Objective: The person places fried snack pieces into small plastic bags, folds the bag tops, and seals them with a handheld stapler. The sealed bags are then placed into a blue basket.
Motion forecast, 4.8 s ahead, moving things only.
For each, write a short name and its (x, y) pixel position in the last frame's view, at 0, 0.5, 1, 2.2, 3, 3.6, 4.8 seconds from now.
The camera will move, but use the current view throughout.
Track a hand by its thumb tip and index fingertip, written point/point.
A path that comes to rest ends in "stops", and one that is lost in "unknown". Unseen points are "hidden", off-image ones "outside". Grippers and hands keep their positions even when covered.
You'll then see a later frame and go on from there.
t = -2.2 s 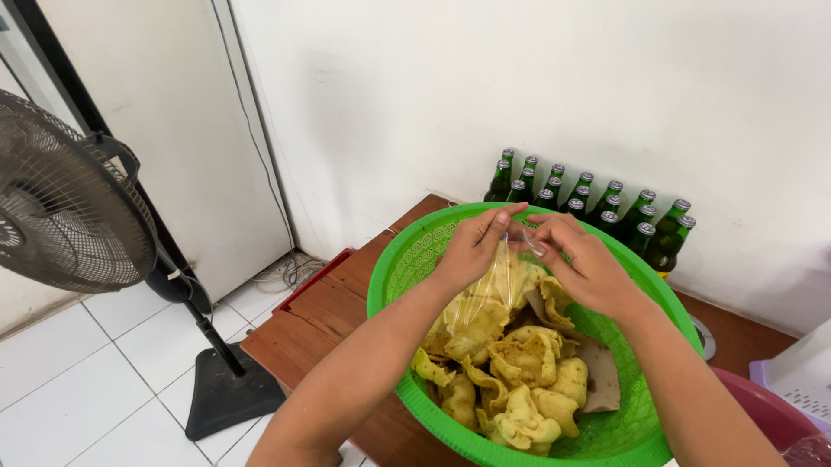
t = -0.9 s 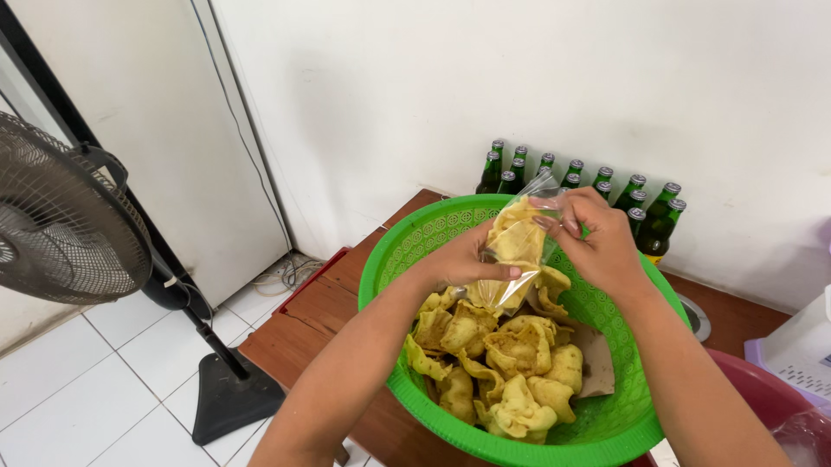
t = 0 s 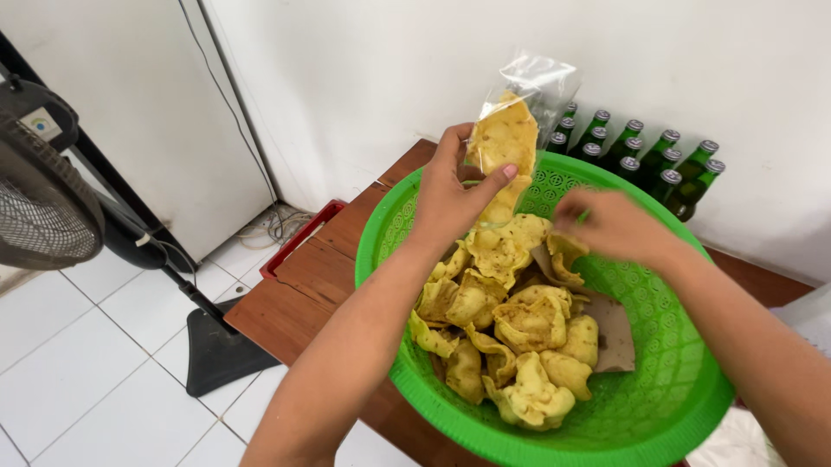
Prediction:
clear plastic snack bag: (509, 145) (523, 141) (512, 146) (535, 214) (544, 214) (544, 212) (535, 219)
yellow fried snack piece: (432, 336) (448, 341) (479, 289) (590, 190) (583, 188) (578, 185) (565, 192)
left hand: (512, 168)/(484, 131) (534, 149)/(495, 115) (516, 148)/(483, 124) (524, 231)/(533, 186) (527, 236)/(538, 191) (531, 234)/(541, 192) (530, 226)/(539, 190)
right hand: (551, 227)/(553, 216) (482, 372)/(440, 352) (495, 324)/(489, 292) (621, 159)/(613, 126) (609, 155)/(611, 139) (600, 161)/(601, 131) (591, 162)/(584, 136)

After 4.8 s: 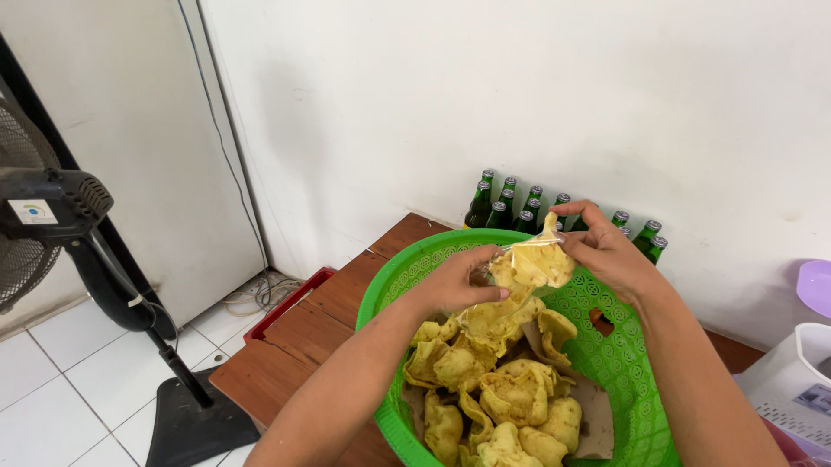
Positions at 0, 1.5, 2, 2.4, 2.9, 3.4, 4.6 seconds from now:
clear plastic snack bag: (513, 288) (494, 291) (494, 299) (493, 327) (487, 322) (527, 337) (496, 328)
yellow fried snack piece: (536, 262) (515, 261) (509, 265) (512, 286) (510, 286) (532, 296) (515, 299)
left hand: (508, 294)/(515, 261) (476, 238)/(517, 252) (484, 233)/(508, 228) (501, 248)/(501, 236) (505, 258)/(492, 238) (511, 278)/(513, 273) (504, 256)/(504, 257)
right hand: (559, 237)/(552, 215) (543, 249)/(534, 240) (540, 254)/(537, 249) (531, 256)/(529, 254) (545, 259)/(548, 267) (542, 261)/(539, 261) (526, 257)/(525, 258)

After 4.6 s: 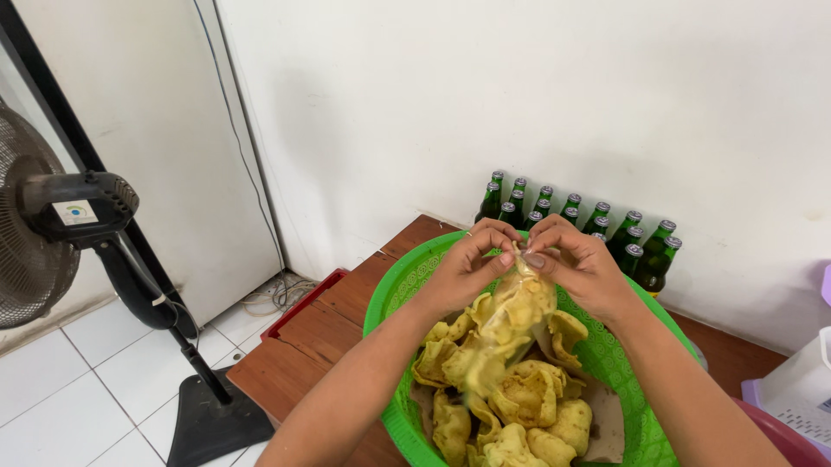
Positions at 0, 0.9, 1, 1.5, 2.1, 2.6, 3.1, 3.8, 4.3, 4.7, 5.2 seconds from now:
clear plastic snack bag: (504, 327) (518, 354) (516, 345) (504, 290) (502, 301) (487, 309) (483, 295) (484, 294) (525, 291) (613, 379) outside
yellow fried snack piece: (523, 298) (531, 307) (531, 306) (515, 268) (518, 286) (507, 303) (500, 286) (502, 284) (537, 272) (629, 363) outside
small fried snack fragment: hidden hidden hidden hidden (529, 255) (559, 243) hidden hidden hidden hidden hidden
left hand: (511, 255)/(512, 256) (506, 247)/(501, 261) (499, 248)/(509, 253) (516, 297)/(519, 252) (519, 307)/(520, 270) (516, 286)/(516, 280) (502, 255)/(503, 263) (500, 254)/(510, 264) (517, 227)/(547, 227) (634, 325)/(648, 301) outside
right hand: (535, 256)/(533, 258) (532, 260)/(537, 270) (535, 256)/(542, 264) (549, 236)/(544, 241) (531, 288)/(529, 269) (540, 256)/(543, 246) (549, 293)/(540, 269) (538, 274)/(547, 276) (580, 245)/(587, 259) (677, 311)/(677, 316) outside

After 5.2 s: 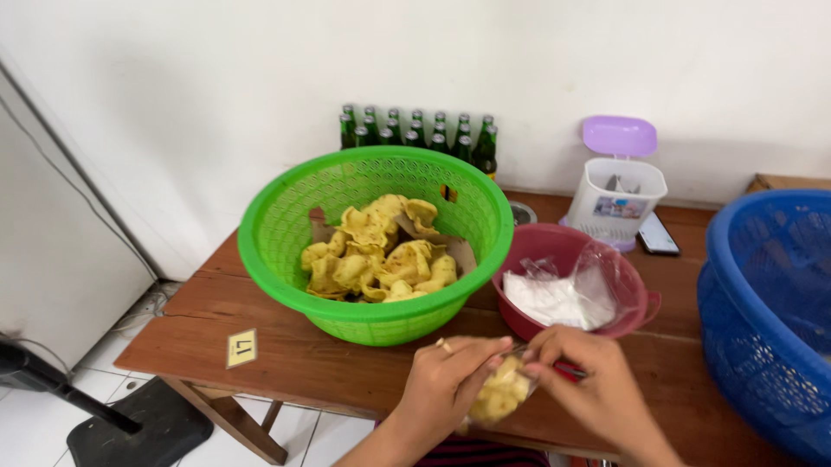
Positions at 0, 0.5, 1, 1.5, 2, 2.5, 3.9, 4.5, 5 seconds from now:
clear plastic snack bag: (500, 389) (499, 431) (512, 426) (499, 422) (507, 433) (509, 435) (501, 446) outside outside
yellow fried snack piece: (504, 383) (500, 426) (516, 422) (503, 417) (510, 430) (510, 430) (503, 444) outside outside
left hand: (495, 359)/(507, 339) (490, 392)/(499, 380) (499, 395)/(515, 383) (488, 383)/(499, 372) (481, 398)/(494, 393) (489, 406)/(490, 401) (483, 407)/(474, 403) (486, 441)/(491, 436) outside
right hand: (529, 369)/(544, 367) (529, 420)/(525, 395) (545, 408)/(555, 409) (538, 402)/(540, 403) (547, 414)/(536, 404) (542, 417)/(529, 408) (527, 423)/(524, 424) outside/(532, 454) outside

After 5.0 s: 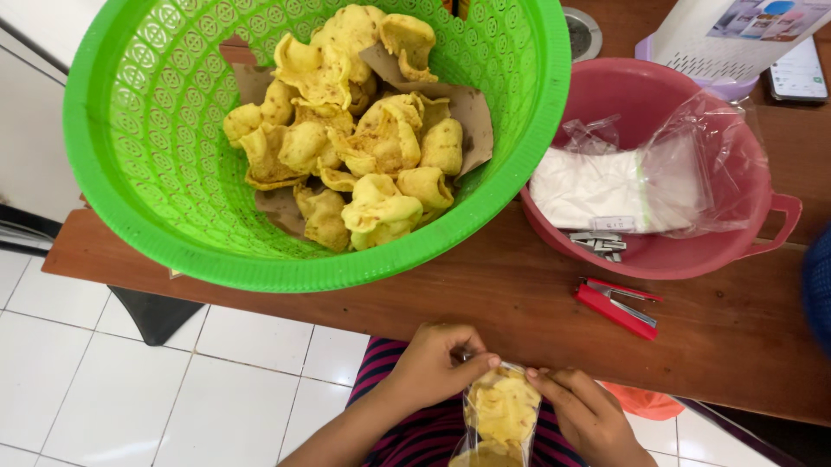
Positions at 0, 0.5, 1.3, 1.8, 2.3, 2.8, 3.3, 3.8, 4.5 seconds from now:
clear plastic snack bag: (500, 415) (505, 419) (521, 405) (512, 396) (436, 347) (443, 348) (444, 350) (519, 333) (528, 340)
yellow fried snack piece: (504, 405) (509, 410) (525, 404) (521, 385) hidden hidden hidden (535, 336) (538, 339)
red handheld stapler: (618, 306) (618, 306) (618, 306) (586, 303) (639, 387) (633, 378) (625, 363) (633, 336) (617, 326)
left hand: (493, 359)/(481, 362) (501, 365)/(498, 363) (508, 374)/(505, 376) (504, 355)/(499, 351) (544, 347)/(540, 340) (549, 349)/(544, 341) (548, 347)/(541, 336) (523, 322)/(524, 289) (528, 329)/(537, 319)
right hand: (549, 392)/(533, 371) (563, 391)/(551, 370) (549, 373)/(545, 365) (565, 297)/(592, 279) (691, 358)/(628, 315) (663, 321)/(622, 307) (648, 289)/(613, 301) (710, 288)/(639, 271) (673, 267)/(608, 276)

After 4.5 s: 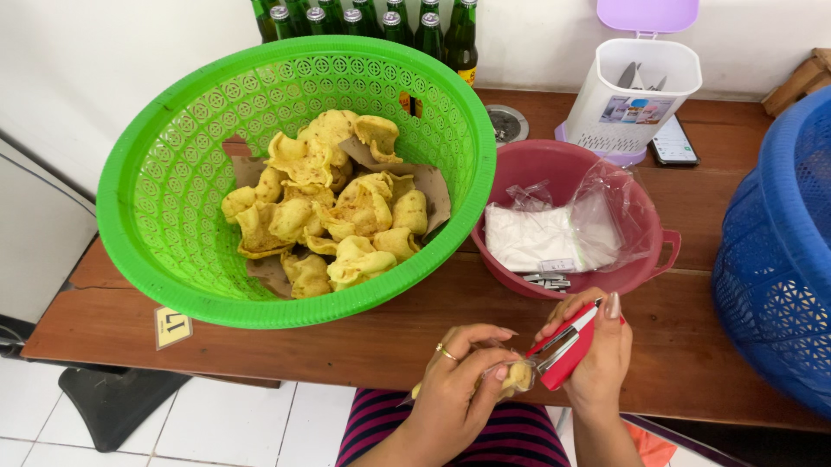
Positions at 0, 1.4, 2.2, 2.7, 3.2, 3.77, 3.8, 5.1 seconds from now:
clear plastic snack bag: (506, 379) (516, 382) (498, 379) (507, 386) (489, 392) (503, 389) (503, 389) (428, 313)
red handheld stapler: (571, 344) (572, 343) (590, 345) (591, 371) (572, 373) (573, 368) (573, 368) (531, 376)
left hand: (505, 368)/(512, 357) (514, 378)/(520, 365) (485, 373)/(483, 368) (503, 380)/(502, 375) (525, 389)/(518, 370) (549, 408)/(527, 378) (550, 408)/(528, 378) (518, 382)/(520, 360)
right hand: (619, 299)/(570, 314) (606, 295)/(571, 321) (627, 315)/(595, 313) (623, 341)/(589, 337) (592, 337)/(569, 348) (599, 322)/(573, 348) (598, 321)/(572, 348) (519, 384)/(542, 351)

